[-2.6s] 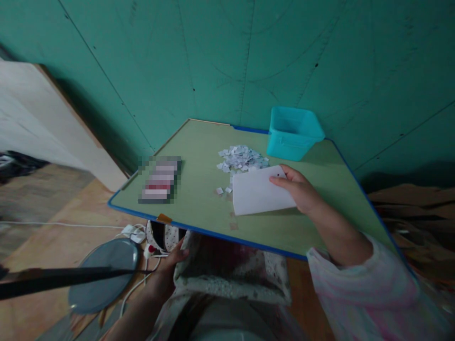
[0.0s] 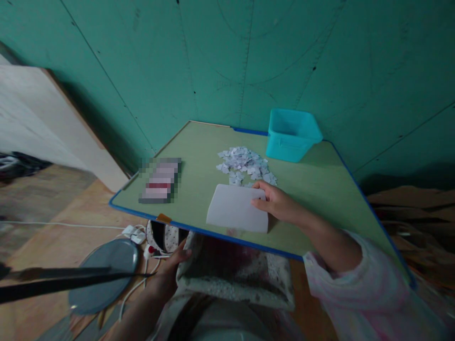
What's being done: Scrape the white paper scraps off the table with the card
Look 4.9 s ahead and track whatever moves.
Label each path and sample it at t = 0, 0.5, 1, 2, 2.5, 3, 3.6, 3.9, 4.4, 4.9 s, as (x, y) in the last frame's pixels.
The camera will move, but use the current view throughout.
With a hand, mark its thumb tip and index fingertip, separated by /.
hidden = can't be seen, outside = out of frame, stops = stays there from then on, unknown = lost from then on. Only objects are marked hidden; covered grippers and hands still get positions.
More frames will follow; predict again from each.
white plastic card: (238, 207) (232, 217) (252, 185) (246, 198) (239, 216) (254, 185) (256, 187) (251, 200) (249, 202) (240, 206)
right hand: (251, 202)/(254, 196) (248, 214)/(250, 206) (268, 178)/(272, 172) (258, 192)/(260, 188) (253, 215)/(254, 209) (267, 177)/(272, 178) (268, 180)/(272, 181) (261, 188)/(264, 187) (258, 190)/(261, 189) (252, 197)/(257, 197)

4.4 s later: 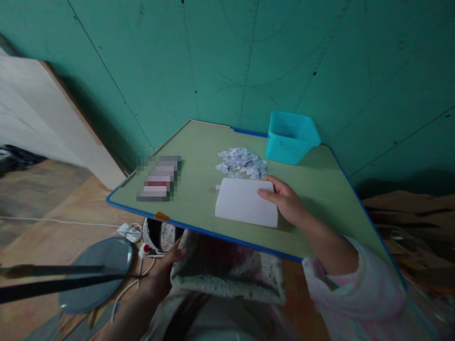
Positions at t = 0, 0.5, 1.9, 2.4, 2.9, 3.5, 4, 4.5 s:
white plastic card: (247, 202) (238, 206) (242, 189) (240, 185) (236, 192) (234, 199) (235, 199) (247, 207)
right hand: (256, 190)/(260, 190) (250, 198)/(255, 197) (255, 187)/(258, 186) (252, 191)/(255, 185) (252, 193)/(253, 188) (249, 199)/(250, 193) (251, 197)/(252, 191) (258, 197)/(260, 194)

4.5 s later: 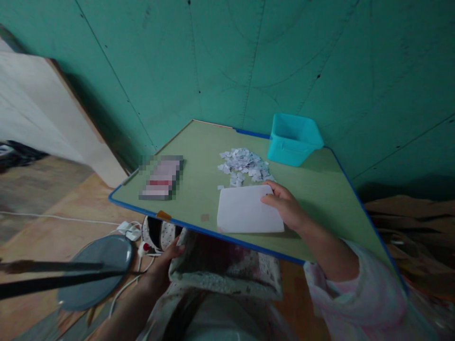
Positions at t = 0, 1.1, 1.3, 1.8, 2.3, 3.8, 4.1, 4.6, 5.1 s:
white plastic card: (249, 208) (236, 200) (233, 205) (233, 207) (233, 208) (280, 186) (267, 188) (268, 197) (276, 191)
right hand: (260, 199)/(262, 195) (252, 197)/(252, 192) (249, 201)/(251, 199) (249, 203)/(251, 200) (249, 204)/(250, 201) (293, 177)/(294, 175) (282, 182)/(283, 180) (280, 188)/(280, 185) (290, 182)/(289, 179)

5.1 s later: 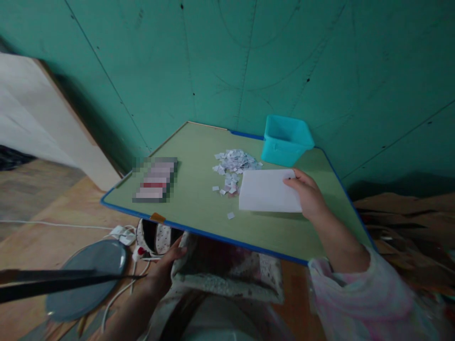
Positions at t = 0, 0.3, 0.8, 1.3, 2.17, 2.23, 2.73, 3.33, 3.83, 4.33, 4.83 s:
white plastic card: (269, 190) (262, 197) (260, 198) (261, 195) (280, 184) (281, 183) (282, 179) (272, 188) (266, 194) (262, 199) (254, 204)
stained white bin with pink interior: (227, 267) (228, 268) (227, 272) (232, 286) (232, 292) (232, 292) (233, 293) (232, 281) (233, 264) stops
left hand: (186, 249)/(191, 234) (187, 250)/(193, 234) (186, 264)/(192, 249) (185, 293)/(203, 259) (179, 318)/(204, 278) (181, 317)/(203, 278) (184, 304)/(203, 273) (183, 281)/(183, 263) (190, 257)/(197, 235) (191, 255)/(198, 233) (190, 259)/(198, 234)
right hand: (283, 181)/(282, 179) (272, 187)/(272, 185) (272, 188)/(271, 186) (274, 185)/(275, 184) (295, 174)/(294, 176) (297, 174)/(296, 176) (299, 172)/(301, 176) (286, 179)/(286, 178) (279, 184)/(279, 183) (274, 189)/(276, 188) (268, 196)/(268, 192)

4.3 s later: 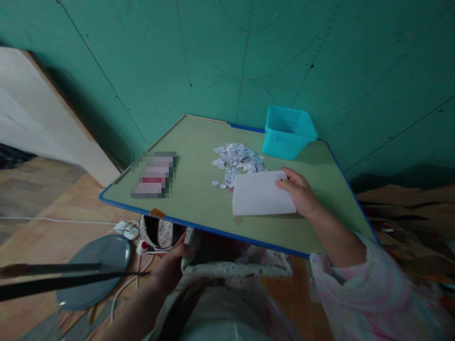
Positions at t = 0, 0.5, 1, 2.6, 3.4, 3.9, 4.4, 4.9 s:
white plastic card: (263, 193) (255, 198) (247, 194) (245, 197) (237, 209) (237, 207) (234, 216) (238, 201)
stained white bin with pink interior: (235, 255) (234, 258) (220, 270) (226, 267) (232, 267) stops
left hand: (192, 249)/(198, 227) (191, 253)/(199, 229) (175, 270)/(188, 238) (181, 261)/(185, 254) (188, 261)/(194, 239) (188, 258)/(193, 240) (191, 255)/(195, 238) (190, 257)/(197, 236)
right hand: (275, 183)/(277, 181) (268, 190)/(269, 186) (263, 190)/(264, 186) (261, 195)/(262, 190) (255, 206)/(261, 203) (254, 207)/(258, 202) (254, 214)/(257, 209) (254, 200)/(258, 198)

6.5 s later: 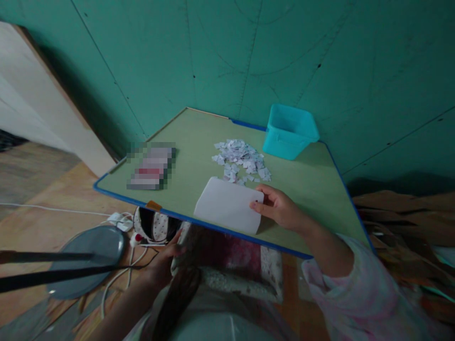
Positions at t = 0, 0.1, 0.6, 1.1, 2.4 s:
white plastic card: (230, 206) (228, 212) (277, 163) (277, 164) (270, 169)
stained white bin with pink interior: (228, 260) (228, 260) (226, 262) (213, 275) (213, 253)
left hand: (186, 248)/(193, 228) (186, 250)/(193, 228) (180, 252)/(188, 233) (166, 273)/(172, 260) (175, 249)/(170, 251)
right hand: (249, 207)/(252, 204) (248, 210)/(249, 206) (297, 161)/(297, 158) (299, 163)/(300, 158) (290, 166)/(290, 163)

